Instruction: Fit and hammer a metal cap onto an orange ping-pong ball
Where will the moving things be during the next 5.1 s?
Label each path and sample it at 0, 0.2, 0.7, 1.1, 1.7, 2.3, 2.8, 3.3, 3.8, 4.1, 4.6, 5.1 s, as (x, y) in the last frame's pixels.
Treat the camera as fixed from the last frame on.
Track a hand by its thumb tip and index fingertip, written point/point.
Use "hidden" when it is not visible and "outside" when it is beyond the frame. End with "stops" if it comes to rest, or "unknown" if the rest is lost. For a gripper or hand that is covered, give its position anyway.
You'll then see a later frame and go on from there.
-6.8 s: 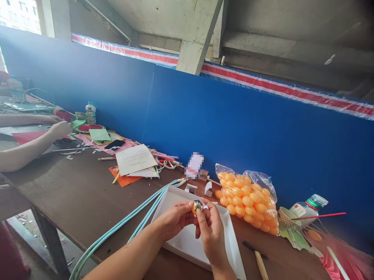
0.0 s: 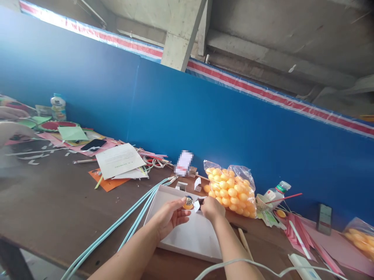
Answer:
right hand: (203, 206)/(201, 208) (203, 205)/(200, 206) (202, 205)/(200, 206) (203, 206)/(201, 207) (203, 204)/(202, 211) (202, 206)/(203, 212) (198, 206)/(201, 211) (203, 202)/(205, 209) (200, 198)/(200, 198) (200, 203)/(199, 205) (196, 206)/(194, 208) (195, 207)/(195, 206)

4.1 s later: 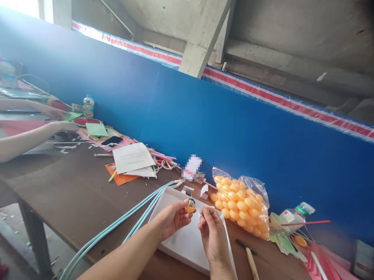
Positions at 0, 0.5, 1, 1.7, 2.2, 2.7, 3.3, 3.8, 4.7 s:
left hand: (188, 200)/(193, 206) (188, 200)/(193, 207) (190, 203)/(194, 202) (191, 204)/(196, 202) stops
right hand: (205, 210)/(204, 213) (201, 213)/(199, 216) (200, 214)/(200, 213) (201, 214)/(200, 213) (200, 214)/(199, 215) (199, 214)/(199, 216) (199, 215)/(200, 214) (198, 215)/(198, 216) (198, 215)/(197, 217)

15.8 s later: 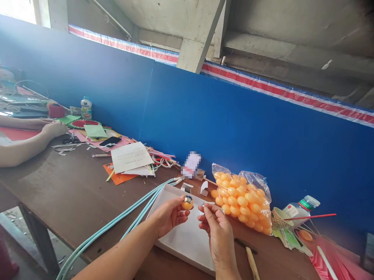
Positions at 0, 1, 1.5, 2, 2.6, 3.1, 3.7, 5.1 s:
orange ping-pong ball with metal cap: (188, 203) (189, 204) (190, 205) (189, 205) (189, 205) (190, 205) (191, 208) (192, 210)
left hand: (185, 195)/(189, 202) (186, 198)/(190, 203) (186, 199)/(191, 202) (186, 199)/(192, 203) (186, 199)/(192, 203) (186, 199)/(192, 203) (188, 202)/(193, 205) (189, 206)/(196, 204)
right hand: (206, 208)/(205, 206) (203, 211)/(200, 206) (205, 211)/(202, 207) (203, 211)/(201, 206) (203, 211)/(203, 207) (204, 212)/(204, 209) (202, 213)/(200, 211) (202, 213)/(199, 211)

